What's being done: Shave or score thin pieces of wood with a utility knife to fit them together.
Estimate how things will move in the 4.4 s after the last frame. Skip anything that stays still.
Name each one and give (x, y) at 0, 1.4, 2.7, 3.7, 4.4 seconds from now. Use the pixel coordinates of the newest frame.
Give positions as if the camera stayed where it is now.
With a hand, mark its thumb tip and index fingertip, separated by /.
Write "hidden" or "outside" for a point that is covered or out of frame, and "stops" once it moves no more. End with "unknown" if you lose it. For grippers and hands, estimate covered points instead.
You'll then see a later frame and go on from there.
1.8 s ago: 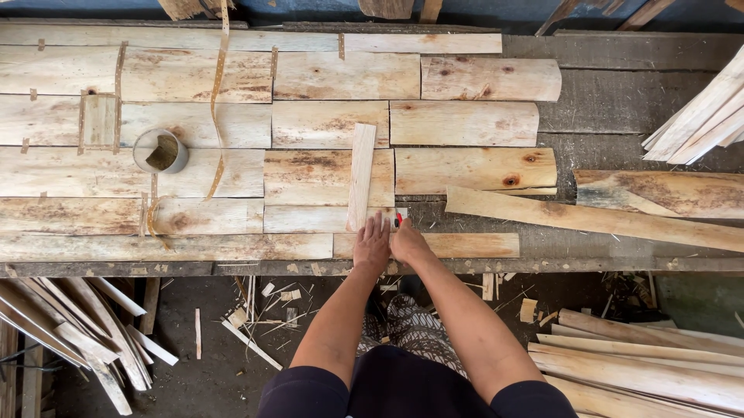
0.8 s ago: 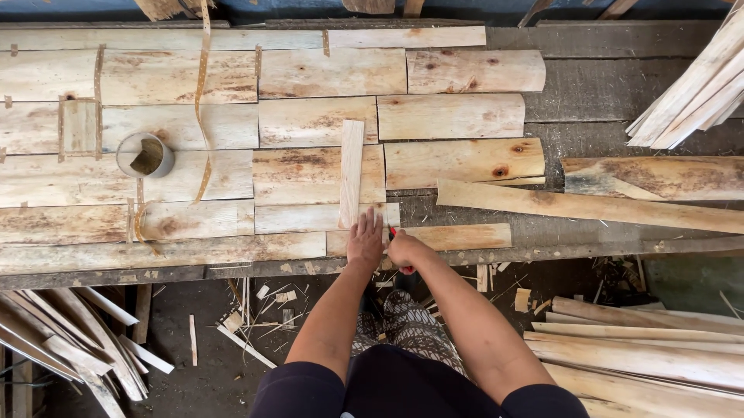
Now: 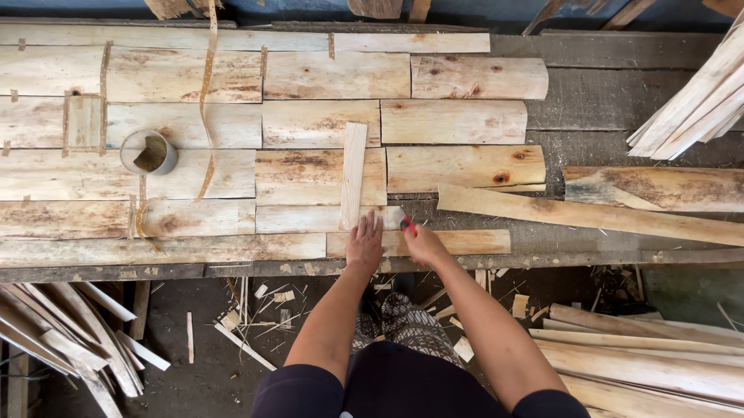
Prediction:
red utility knife: (410, 228) (393, 207) (428, 224) (444, 220) (469, 221)
left hand: (385, 250)/(379, 215) (383, 250)/(376, 220) (385, 247)/(377, 213) (387, 251)/(377, 216) (406, 244)/(387, 220)
right hand: (404, 237)/(406, 245) (375, 225)/(396, 217) (423, 235)/(431, 236) (448, 227)/(450, 225) (473, 229)/(474, 223)

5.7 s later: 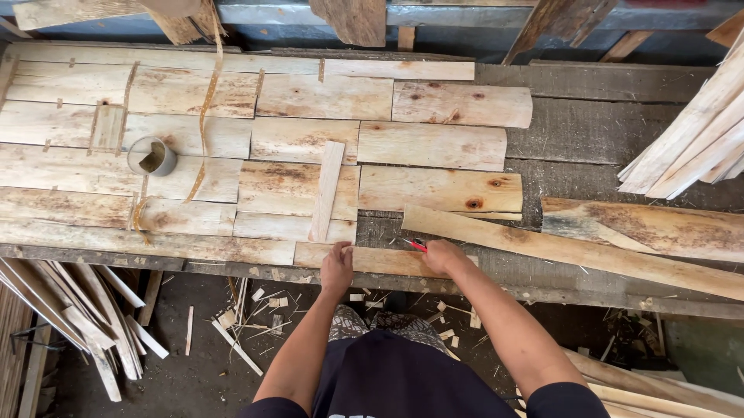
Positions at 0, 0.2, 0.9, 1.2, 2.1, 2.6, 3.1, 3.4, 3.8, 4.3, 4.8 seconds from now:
red utility knife: (417, 245) (413, 246) (367, 242) (363, 244) (350, 234) (351, 233) (346, 235) (349, 234) (330, 213) (240, 197) (222, 201)
left hand: (350, 249)/(348, 245) (333, 251)/(332, 259) (294, 254)/(294, 238) (299, 258)/(299, 235) (284, 250)/(278, 224) (281, 253)/(278, 225) (284, 253)/(277, 228) (281, 252)/(276, 228) (230, 229)/(232, 220) (144, 220)/(133, 204) (148, 229)/(136, 212)
right hand: (425, 256)/(428, 254) (422, 254)/(426, 253) (370, 250)/(373, 241) (363, 253)/(371, 241) (354, 241)/(356, 231) (356, 240)/(360, 238) (351, 243)/(355, 241) (355, 243)/(356, 240) (327, 226)/(337, 231) (236, 205)/(242, 203) (222, 207)/(232, 205)

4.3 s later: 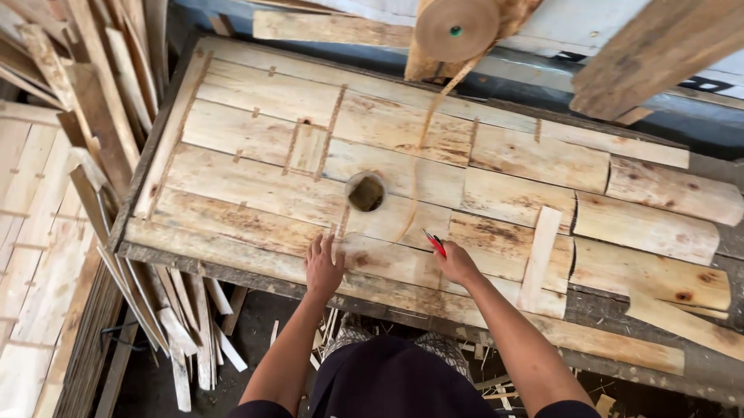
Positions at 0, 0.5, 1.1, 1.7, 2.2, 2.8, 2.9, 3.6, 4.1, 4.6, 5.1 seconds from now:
red utility knife: (436, 244) (420, 245) (421, 239) (342, 226) (256, 205) (237, 209) (236, 209) (235, 213) (243, 202) (184, 156) (165, 134)
long mottled wood strip: hidden hidden hidden (96, 118) (96, 118) (96, 118) (96, 118) (96, 118) (96, 118) (82, 100) (100, 80)
left hand: (343, 254)/(331, 234) (336, 260)/(323, 240) (337, 260)/(324, 242) (295, 241)/(297, 234) (194, 224)/(179, 206) (191, 228)/(171, 211) (190, 227)/(170, 211) (190, 226)/(173, 208) (179, 217)/(177, 218) (151, 178)/(147, 171) (155, 161)/(135, 146)
right hand: (434, 252)/(435, 249) (424, 254)/(427, 250) (424, 246)/(426, 243) (338, 238)/(346, 245) (246, 215)/(263, 220) (232, 214)/(244, 212) (231, 215)/(243, 213) (231, 219)/(243, 217) (240, 213)/(256, 214) (173, 162)/(181, 161) (153, 141)/(151, 141)

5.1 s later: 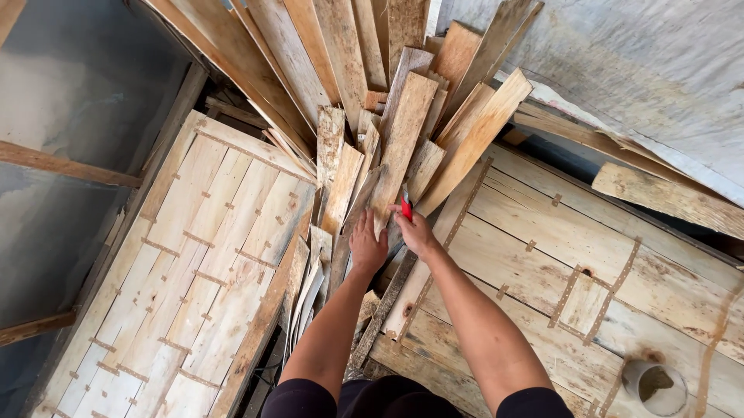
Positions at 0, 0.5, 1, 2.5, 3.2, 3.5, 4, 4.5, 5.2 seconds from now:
red utility knife: (407, 208) (422, 211) (430, 207) (406, 182) (389, 167) (427, 169) (491, 185) (444, 218) (418, 204)
long mottled wood strip: (396, 157) (377, 163) (374, 162) (353, 157) (362, 151) (386, 159) (434, 166) (437, 139) (386, 154)
left hand: (385, 232)/(368, 208) (363, 227)/(362, 218) (362, 226)/(357, 217) (365, 223)/(334, 210) (369, 222)/(338, 209) (384, 230)/(354, 213) (412, 220)/(396, 228) (403, 201)/(399, 202) (363, 212)/(353, 203)
right hand: (394, 213)/(387, 207) (408, 214)/(404, 206) (418, 208)/(423, 198) (406, 184)/(411, 168) (382, 175)/(380, 162) (413, 178)/(414, 154) (470, 181)/(467, 173) (432, 214)/(433, 198) (406, 205)/(411, 199)

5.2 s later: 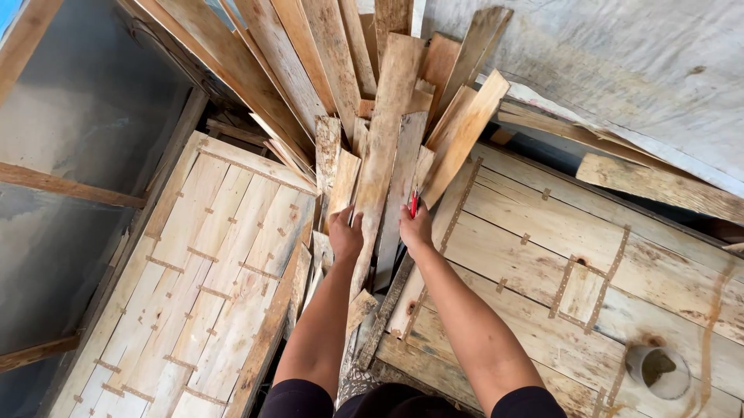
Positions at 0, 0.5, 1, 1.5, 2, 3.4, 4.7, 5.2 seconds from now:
red utility knife: (414, 204) (416, 197) (465, 196) (623, 269) (531, 281) outside (610, 335) (531, 283)
long pale yellow wood strip: hidden hidden (479, 149) (623, 159) (637, 144) (634, 282) (616, 308) (591, 304)
left hand: (362, 213)/(351, 205) (389, 233)/(385, 221) (420, 253)/(398, 223) (442, 250)/(426, 232) (470, 243)/(459, 228) (486, 281)/(503, 256) (521, 309)/(529, 281) (454, 281)/(448, 253)
right hand: (403, 206)/(408, 200) (388, 200)/(416, 194) (443, 195)/(451, 167) (610, 252)/(617, 223) (506, 279)/(510, 247) outside (611, 317)/(607, 313) (525, 272)/(521, 267)

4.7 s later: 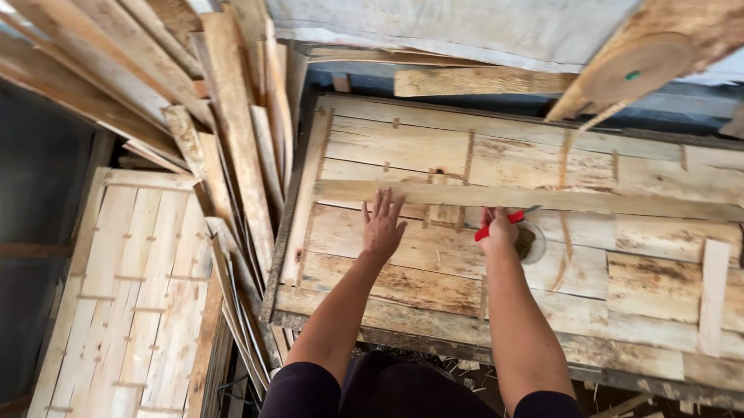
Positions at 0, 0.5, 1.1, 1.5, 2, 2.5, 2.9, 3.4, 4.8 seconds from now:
red utility knife: (507, 221) (422, 202) (325, 173) (310, 180) (294, 179) (264, 190) (292, 172) (267, 131) (270, 138)
long mottled wood strip: (239, 145) (239, 145) (239, 145) (239, 145) (201, 143) (181, 136) (156, 132) stops
long pale yellow wood strip: (523, 200) (496, 205) stops
left hand: (406, 224)/(401, 196) (342, 223)/(329, 201) (290, 206)/(279, 190) (270, 211)/(254, 192) (250, 213)/(234, 199) (267, 213)/(259, 198) (278, 211)/(259, 198) (284, 205)/(264, 195) (256, 193)/(246, 184)
right hand: (502, 205)/(498, 203) (413, 194)/(410, 191) (313, 175)/(314, 167) (297, 180)/(300, 172) (280, 180)/(285, 171) (257, 198)/(252, 188) (283, 174)/(283, 166) (259, 138)/(260, 123) (254, 141)/(257, 145)

